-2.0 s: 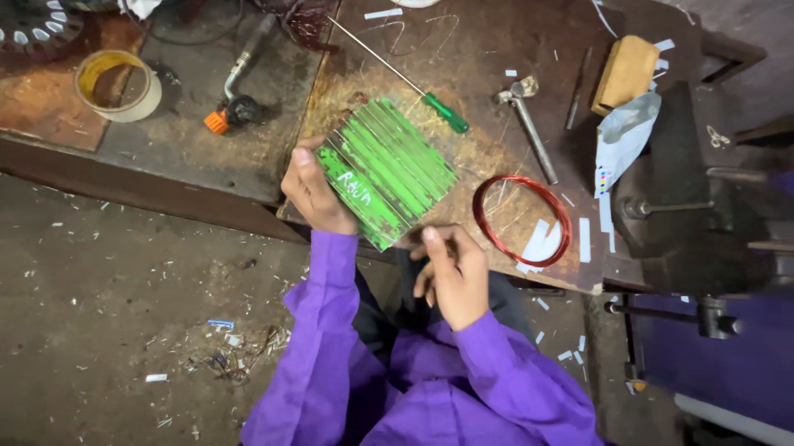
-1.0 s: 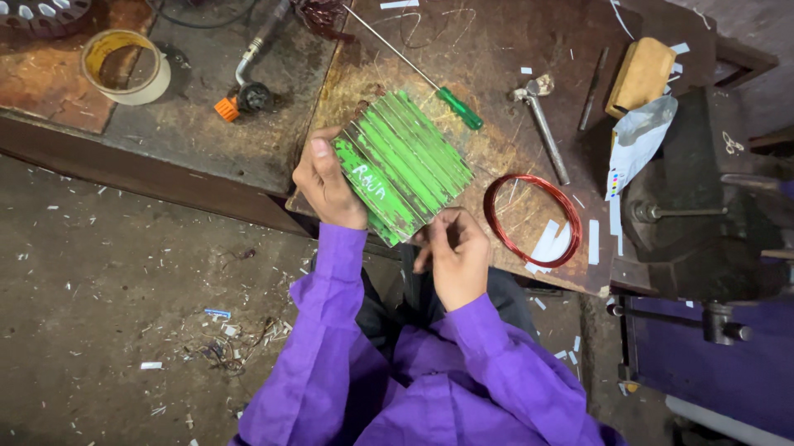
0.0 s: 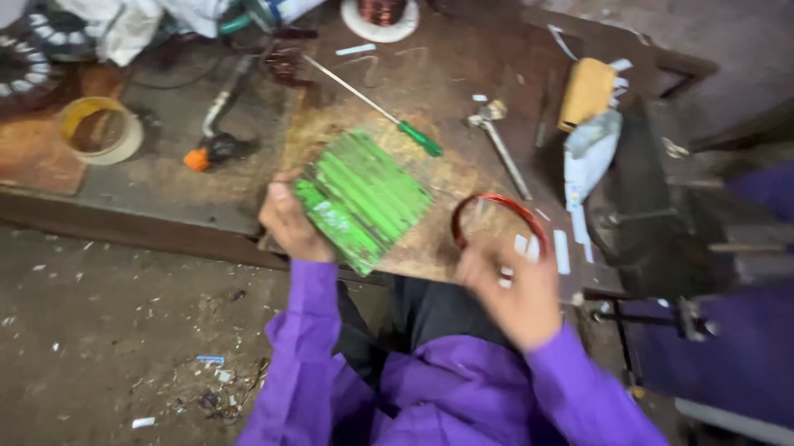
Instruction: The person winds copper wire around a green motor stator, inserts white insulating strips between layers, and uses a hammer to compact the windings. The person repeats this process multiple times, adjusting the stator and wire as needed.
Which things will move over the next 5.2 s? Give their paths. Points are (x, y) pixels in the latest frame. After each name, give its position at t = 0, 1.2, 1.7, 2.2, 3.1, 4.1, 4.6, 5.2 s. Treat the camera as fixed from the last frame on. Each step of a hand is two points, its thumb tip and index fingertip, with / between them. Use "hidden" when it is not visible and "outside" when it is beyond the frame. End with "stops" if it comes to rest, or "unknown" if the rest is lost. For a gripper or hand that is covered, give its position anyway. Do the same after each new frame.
green finned motor stator: (361, 201) (365, 211) (337, 219) (366, 216) (350, 216) (365, 223) (353, 228) (362, 217)
small metal hammer: (501, 151) (506, 309) (415, 280) (579, 282) (417, 290) (500, 296) (404, 279) (506, 291)
left hand: (276, 187)/(306, 175) (284, 209)/(300, 185) (268, 207)/(290, 191) (278, 210)/(294, 196) (275, 214)/(295, 203) (288, 212)/(302, 203) (284, 214)/(302, 200) (284, 213)/(298, 197)
right hand: (470, 265)/(472, 252) (482, 298)/(466, 310) (416, 309)/(402, 324) (523, 298)/(491, 328) (456, 315)/(435, 319) (443, 306)/(440, 297) (412, 308)/(410, 301) (466, 301)/(456, 296)

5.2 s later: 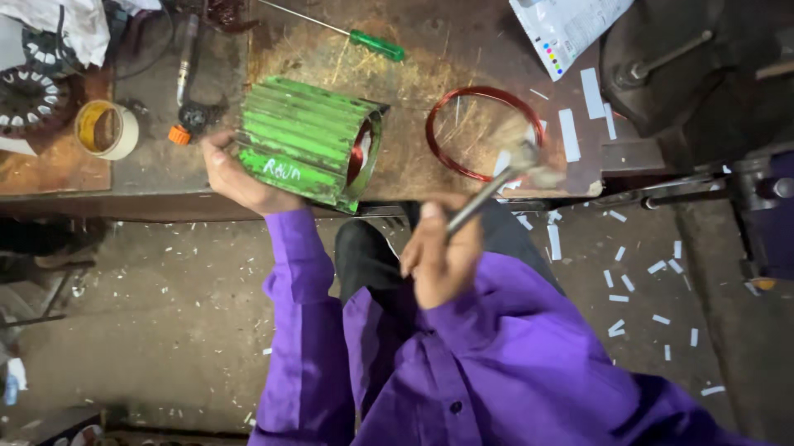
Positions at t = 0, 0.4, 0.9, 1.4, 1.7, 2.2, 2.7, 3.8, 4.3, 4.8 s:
green finned motor stator: (309, 142) (308, 149) (300, 147) (315, 160) (314, 155) (300, 177) (278, 183) (304, 127) (303, 102) (299, 106)
small metal hammer: (486, 193) (467, 197) (354, 209) (472, 14) stops
left hand: (212, 157)/(237, 136) (213, 166)/(244, 147) (205, 161)/(235, 143) (214, 133)/(252, 122) (216, 142)/(249, 127) (201, 160)/(235, 145) (171, 200)/(168, 161) (187, 118)/(205, 83) (275, 152)/(244, 119) (261, 146)/(224, 95)
right hand: (428, 213)/(419, 208) (416, 212)/(402, 215) (357, 243)/(353, 253) (475, 50)/(497, 47) (429, 76)/(451, 68) (330, 227)/(330, 220) (345, 229)/(345, 215) (356, 220)/(381, 145) (331, 259)/(365, 165) (344, 228)/(361, 174)

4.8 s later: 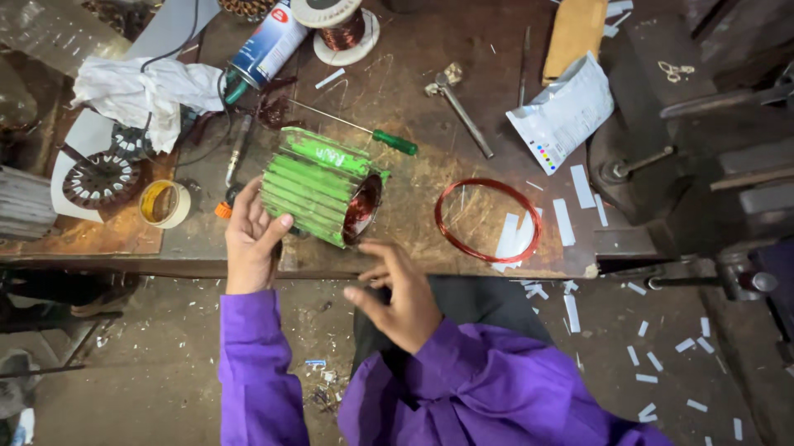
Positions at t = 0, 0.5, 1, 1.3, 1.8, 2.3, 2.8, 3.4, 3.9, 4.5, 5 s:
green finned motor stator: (323, 188) (323, 190) (328, 188) (328, 191) (327, 194) (327, 194) (325, 197) (341, 189) (332, 199) stops
coil of copper wire: (488, 221) (488, 221) (488, 221) (488, 221) (488, 221) (488, 221) (488, 221) (488, 221) (488, 221) (525, 241) (533, 257)
left hand: (288, 221)/(263, 180) (293, 222)/(264, 177) (294, 219)/(275, 176) (298, 218)/(280, 179) (288, 241)/(240, 210) (276, 221)/(280, 209) (271, 221)/(284, 205) (277, 196)/(297, 187) (265, 294)/(259, 274) (483, 263)/(490, 254) (487, 255)/(494, 254)
right hand: (350, 292)/(368, 245) (370, 208)/(369, 198) (361, 220)/(360, 208) (370, 218)/(375, 211) (425, 279)/(430, 275) (389, 266)/(393, 260) (381, 275)/(388, 269) (352, 263)/(368, 214) (462, 269)/(474, 257) (502, 292)/(497, 284) (512, 328)/(494, 310)

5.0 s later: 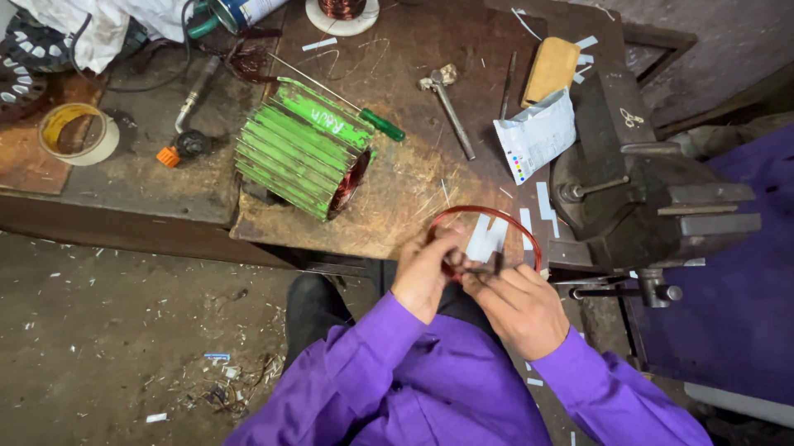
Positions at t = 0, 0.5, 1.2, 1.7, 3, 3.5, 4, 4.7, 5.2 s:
coil of copper wire: (485, 245) (456, 286) (439, 346) (431, 330) (408, 333) (408, 312) (405, 307) (429, 281) (413, 298)
left hand: (457, 234)/(462, 234) (411, 243)/(410, 293) (386, 306)/(399, 347) (358, 308)/(390, 323) (360, 311)/(367, 343) (340, 300)/(380, 325) (352, 296)/(358, 332) (363, 328)/(361, 362) (366, 318)/(376, 355)
right hand: (480, 301)/(468, 281) (466, 336)/(479, 311) (489, 274)/(460, 329) (454, 284)/(445, 309) (381, 331)/(370, 311) (422, 275)/(396, 257) (408, 298)/(418, 283) (451, 237)/(476, 228) (433, 280)/(422, 267)

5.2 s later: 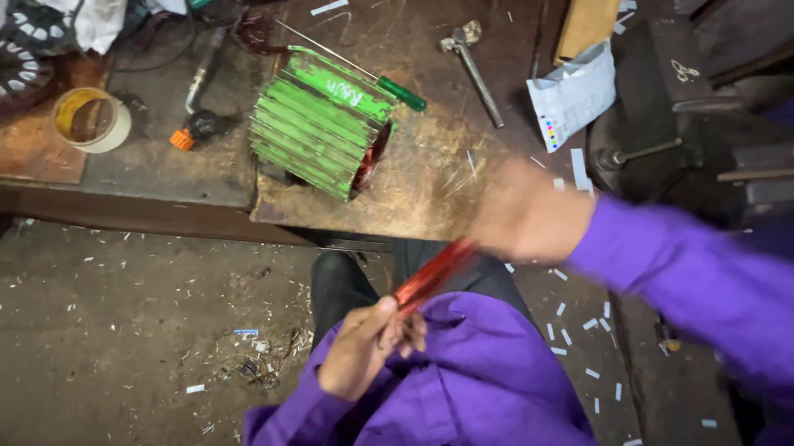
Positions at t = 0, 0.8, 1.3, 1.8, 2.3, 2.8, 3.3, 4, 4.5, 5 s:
coil of copper wire: (437, 274) (467, 268) (466, 263) (466, 265) (470, 272) (455, 255) (457, 244) (432, 226) (434, 229) (450, 274)
left hand: (389, 298)/(402, 335) (400, 298)/(401, 344) (404, 290)/(408, 336) (402, 294)/(406, 338) (405, 297)/(408, 342) (400, 295)/(408, 339) (402, 292)/(416, 337) (385, 283)/(407, 329) (381, 282)/(403, 329) (375, 285)/(371, 339)
right hand: (459, 257)/(447, 243) (533, 174)/(512, 175) (566, 164)/(522, 182) (550, 163)/(527, 196) (557, 143)/(541, 153) (516, 170)/(503, 200) (529, 170)/(514, 187) (488, 202)/(485, 234) (498, 285)/(457, 287) (440, 335)/(430, 304)

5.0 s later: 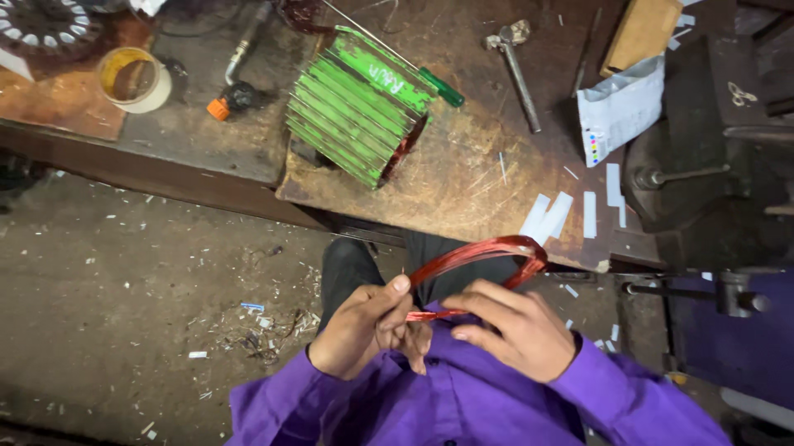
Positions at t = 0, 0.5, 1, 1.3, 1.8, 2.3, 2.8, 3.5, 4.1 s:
green finned motor stator: (360, 109) (360, 109) (360, 109) (360, 109) (360, 109) (360, 109) (360, 109) (356, 121) (322, 140)
coil of copper wire: (474, 275) (488, 266) (481, 262) (455, 301) (488, 297) (427, 300) (407, 279) (438, 178) (395, 152)
left hand: (398, 275)/(386, 327) (441, 291)/(455, 285) (369, 273)/(407, 313) (373, 299)/(376, 353) (403, 306)/(387, 346) (354, 291)/(338, 341) (364, 272)/(361, 302) (297, 45)/(285, 54) (269, 101)/(272, 104)
right hand: (455, 334)/(449, 302) (467, 311)/(469, 301) (466, 315)/(470, 296) (498, 323)/(503, 296) (446, 347)/(448, 313) (475, 316)/(488, 295) (436, 295)/(434, 279) (450, 213)/(456, 206) (411, 177)/(411, 173)

